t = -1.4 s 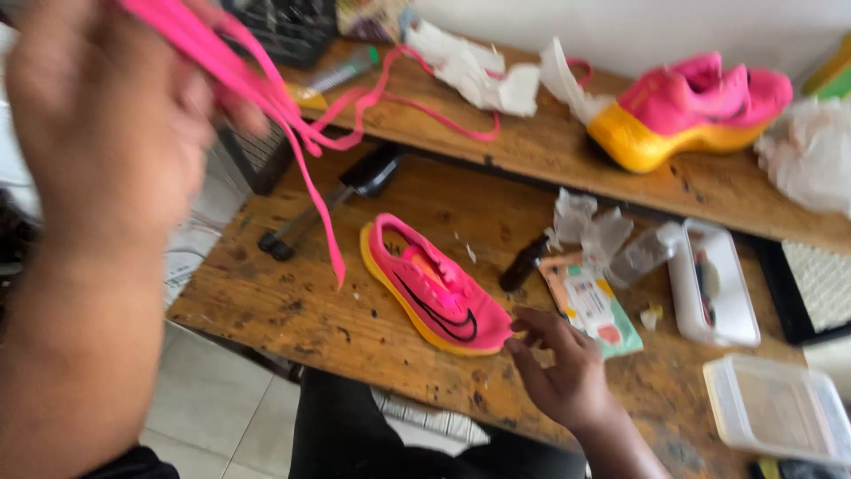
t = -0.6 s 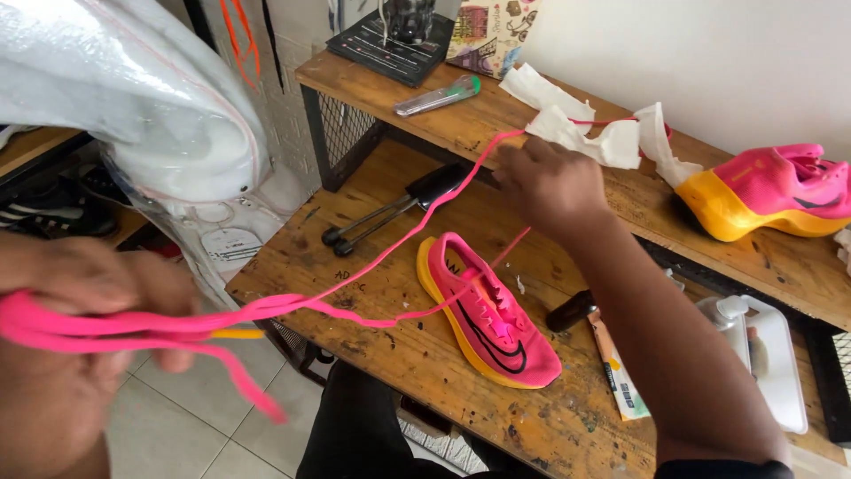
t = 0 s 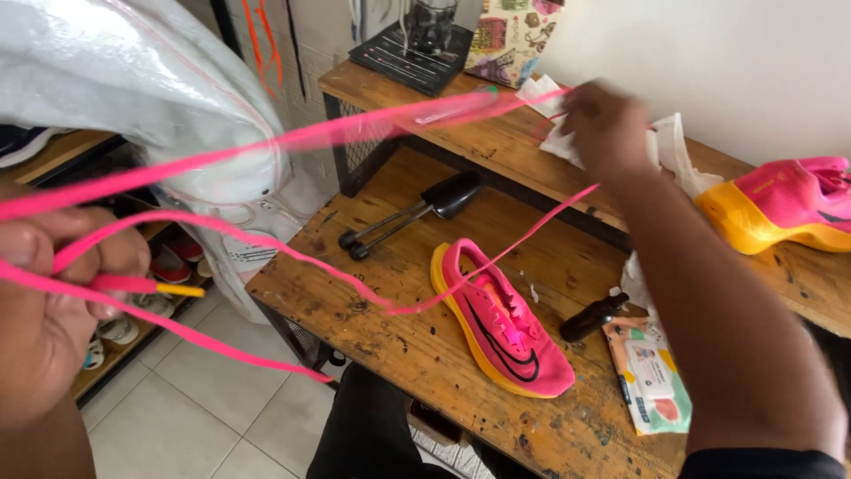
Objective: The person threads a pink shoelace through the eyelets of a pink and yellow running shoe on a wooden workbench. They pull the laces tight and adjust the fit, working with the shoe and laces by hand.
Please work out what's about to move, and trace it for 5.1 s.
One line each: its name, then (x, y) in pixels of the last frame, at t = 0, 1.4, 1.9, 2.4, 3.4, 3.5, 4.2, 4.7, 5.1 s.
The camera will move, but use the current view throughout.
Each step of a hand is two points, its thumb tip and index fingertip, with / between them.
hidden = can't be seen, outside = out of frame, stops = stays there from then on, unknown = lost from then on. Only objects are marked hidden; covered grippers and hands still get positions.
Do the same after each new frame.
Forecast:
pink shoelace with yellow tips: (199, 226) hidden (344, 400) (386, 325) (445, 287) (443, 285) (486, 257) (493, 253) (457, 307)
pink shoelace with yellow tips: (505, 106) (586, 134) (545, 204) stops
right hand: (580, 120)/(562, 113) (563, 149)/(553, 132) (450, 415)/(436, 399) (672, 437)/(661, 438) (531, 428)/(530, 416) (526, 418)/(535, 398) (510, 417)/(519, 388) (515, 418)/(525, 388) (572, 441)/(554, 424)

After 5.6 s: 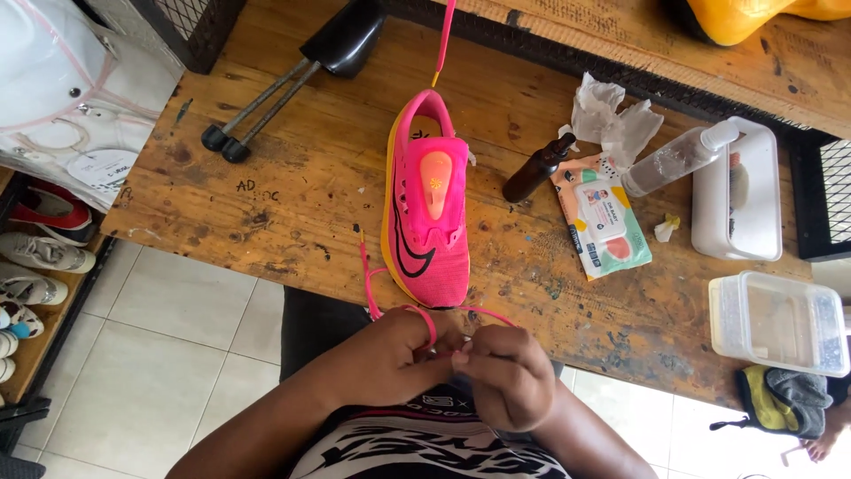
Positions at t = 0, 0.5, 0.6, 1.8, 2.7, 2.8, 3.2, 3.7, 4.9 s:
pink shoelace with yellow tips: (420, 317) (407, 318) (388, 313) (393, 283) (394, 289) (395, 288) (399, 288) (333, 230) (333, 228)
left hand: (468, 363)/(468, 362) (402, 316)/(402, 328) (396, 318)/(402, 325) (373, 288)/(380, 290) (358, 225)/(366, 221) (361, 215)/(363, 204) (373, 235)/(340, 228) (441, 250)/(441, 249) (444, 240)/(442, 242)
right hand: (478, 361)/(464, 359) (500, 334)/(499, 333) (510, 332)/(513, 326) (523, 247)/(520, 241) (483, 235)/(494, 235) (483, 236)/(492, 235) (482, 237)/(492, 239) (473, 246)/(488, 242) (471, 242)/(480, 240)

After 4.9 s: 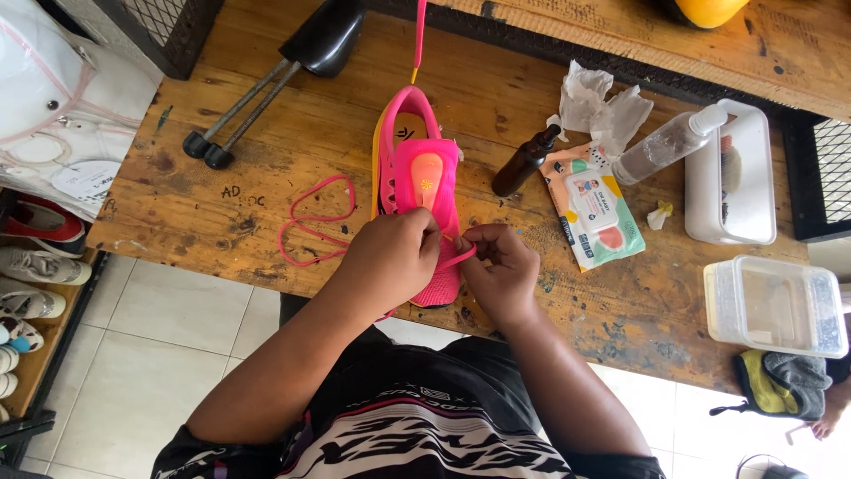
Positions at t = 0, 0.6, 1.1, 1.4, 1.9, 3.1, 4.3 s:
right hand: (461, 237)/(470, 235) (462, 237)/(470, 236) (459, 230)/(466, 232) (456, 231)/(463, 232) (459, 233)/(461, 232) (451, 241)/(455, 234) (450, 252)/(459, 239)

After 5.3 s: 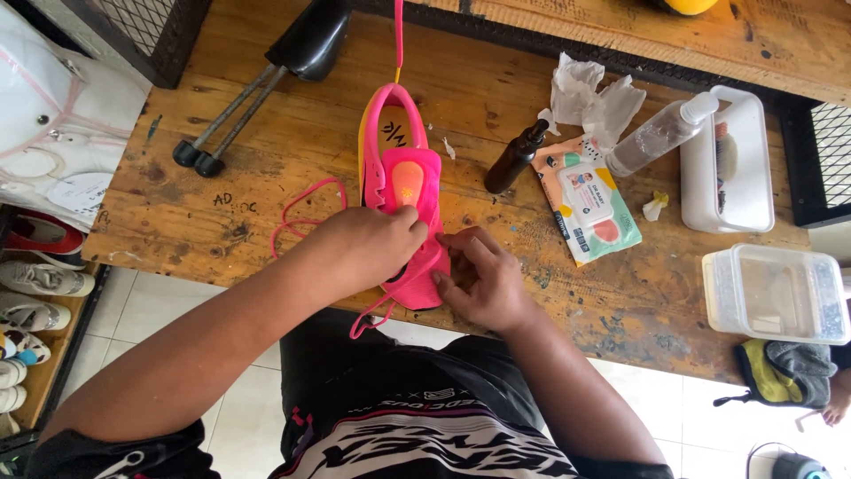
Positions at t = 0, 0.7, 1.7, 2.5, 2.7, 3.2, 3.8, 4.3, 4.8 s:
pink shoelace with yellow tips: (310, 221) (328, 225) (306, 223) (310, 228) (310, 226) (309, 225) (309, 225) (306, 224) (357, 230)
left hand: (393, 244)/(397, 241) (220, 232)/(218, 225) (35, 221)/(40, 220) (425, 236)/(429, 232) (432, 238)/(434, 234) (435, 231)/(429, 237) (441, 226)/(428, 236) (435, 230)/(430, 232) (375, 229)/(370, 211)
right hand: (434, 276)/(440, 243) (441, 271)/(446, 235) (444, 264)/(450, 235) (441, 244)/(443, 231) (439, 244)/(442, 234) (443, 241)/(447, 230) (440, 245)/(441, 244) (445, 245)/(446, 246) (447, 244)/(449, 247)

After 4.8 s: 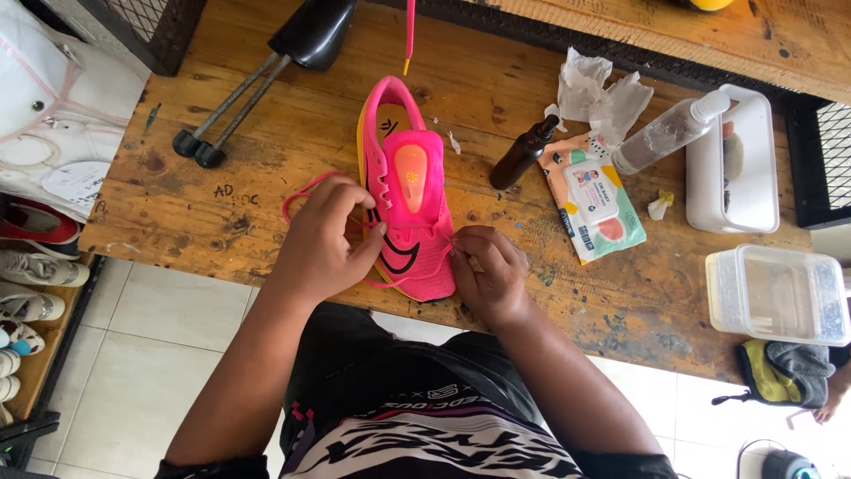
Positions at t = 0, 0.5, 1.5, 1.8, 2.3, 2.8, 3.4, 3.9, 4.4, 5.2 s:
pink shoelace with yellow tips: (362, 226) (379, 204) (404, 204) (324, 203) (329, 189) (332, 221) (332, 207) (329, 197) (326, 201) (334, 208)
left hand: (380, 226)/(375, 207) (361, 199)/(359, 191) (385, 183)/(376, 182) (421, 259)/(426, 246) (365, 242)/(377, 228) (326, 184)/(332, 160) (313, 96)/(308, 98) (280, 55)/(282, 60) (281, 67)/(284, 60) (320, 215)/(322, 209)

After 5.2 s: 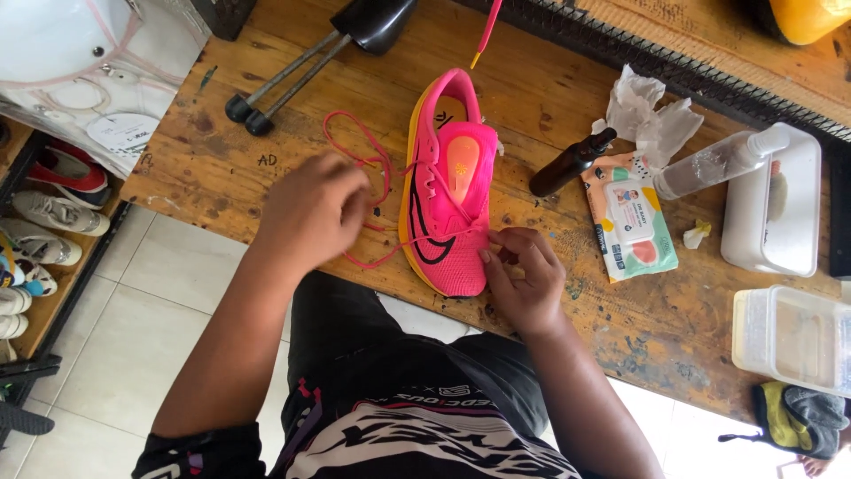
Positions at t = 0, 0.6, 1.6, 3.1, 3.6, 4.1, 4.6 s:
pink shoelace with yellow tips: (375, 193) (362, 192) (308, 243) (303, 218) (302, 224) (302, 245) (344, 252)
left hand: (361, 198)/(364, 193) (322, 189)/(318, 194) (427, 244)/(427, 227) unknown
right hand: (483, 247)/(491, 234) (486, 245)/(494, 234) (463, 234)/(459, 233) (482, 235)/(481, 241) (485, 233)/(483, 239) (480, 233)/(489, 239) (481, 234)/(480, 234)

